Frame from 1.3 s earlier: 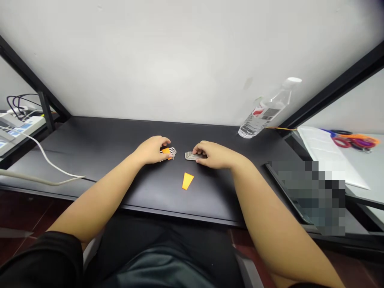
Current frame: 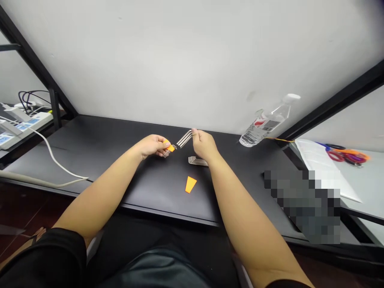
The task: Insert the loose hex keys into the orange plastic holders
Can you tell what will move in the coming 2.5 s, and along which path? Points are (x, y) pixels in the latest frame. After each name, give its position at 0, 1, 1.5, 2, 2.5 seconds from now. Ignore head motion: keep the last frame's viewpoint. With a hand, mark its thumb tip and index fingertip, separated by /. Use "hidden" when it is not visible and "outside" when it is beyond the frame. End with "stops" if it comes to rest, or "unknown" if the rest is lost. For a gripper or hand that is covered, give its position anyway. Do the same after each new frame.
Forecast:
orange plastic holder: (171, 148) (167, 141) (166, 143) (165, 142) (158, 140)
bunch of large hex keys: (185, 138) (171, 159) (171, 159) (171, 159) (169, 155)
bunch of small hex keys: (166, 154) (173, 142) (184, 142) (176, 162) hidden
left hand: (174, 143)/(171, 147) (171, 139)/(167, 140) (170, 141)/(168, 143) (170, 140)/(167, 142) (162, 139)/(160, 141)
right hand: (192, 128)/(192, 141) (173, 141)/(173, 147) (189, 138)/(188, 145) (178, 154)/(184, 161) (171, 159)/(175, 159)

